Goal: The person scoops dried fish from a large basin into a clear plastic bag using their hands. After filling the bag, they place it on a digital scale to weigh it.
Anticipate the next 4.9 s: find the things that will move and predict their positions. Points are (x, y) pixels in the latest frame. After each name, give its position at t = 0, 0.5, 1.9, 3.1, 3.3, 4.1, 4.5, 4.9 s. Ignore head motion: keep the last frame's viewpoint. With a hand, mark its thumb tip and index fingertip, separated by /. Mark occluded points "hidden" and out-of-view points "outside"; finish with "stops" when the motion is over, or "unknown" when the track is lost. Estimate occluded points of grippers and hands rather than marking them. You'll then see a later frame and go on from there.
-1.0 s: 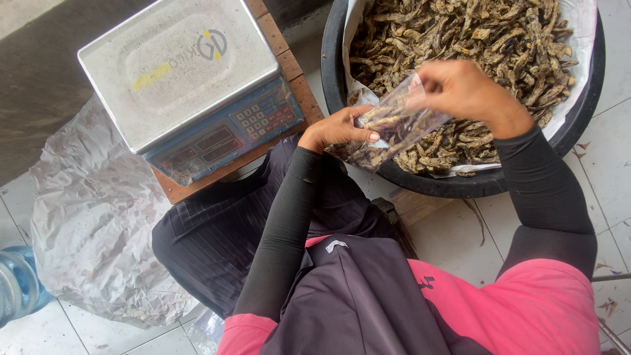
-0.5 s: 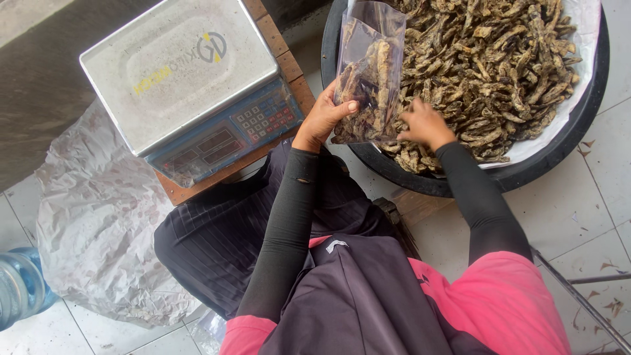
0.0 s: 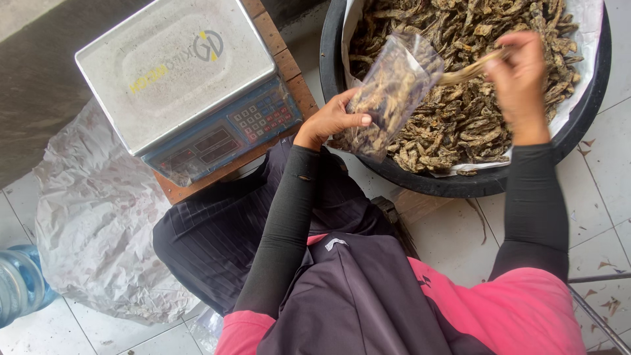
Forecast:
clear plastic bag of dried fish: (387, 99) (395, 117) (391, 105) (187, 58) (195, 55) (205, 62) stops
long curved dried fish piece: (471, 69) (437, 84) (410, 110) (201, 31) (216, 38) hidden hidden hidden
left hand: (369, 121)/(373, 91) (373, 137)/(379, 110) (362, 136)/(373, 104) (163, 84)/(139, 48) (163, 68)/(140, 41) (109, 181)/(91, 172) (198, 201)/(195, 202) (276, 197)/(276, 198)
right hand: (493, 59)/(502, 45) (444, 72)/(452, 57) (413, 71)/(402, 62) (203, 14)/(212, 26) (216, 18)/(225, 31) (310, 0)/(318, 4) (355, 138)/(353, 125) (376, 114)/(384, 124)

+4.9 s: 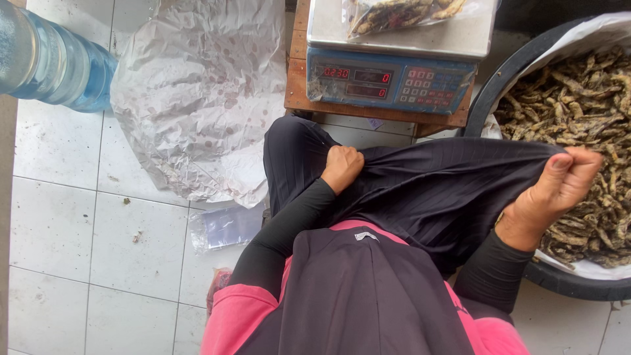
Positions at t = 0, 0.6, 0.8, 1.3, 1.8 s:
left hand: (354, 161)/(353, 162) (317, 207)/(326, 188) (230, 149)/(238, 145) (171, 125)/(178, 122) (266, 100)/(254, 92)
right hand: (552, 151)/(544, 165) (503, 202)/(496, 189) (500, 172)/(497, 162) (561, 145)/(551, 156) (514, 56)/(525, 49)

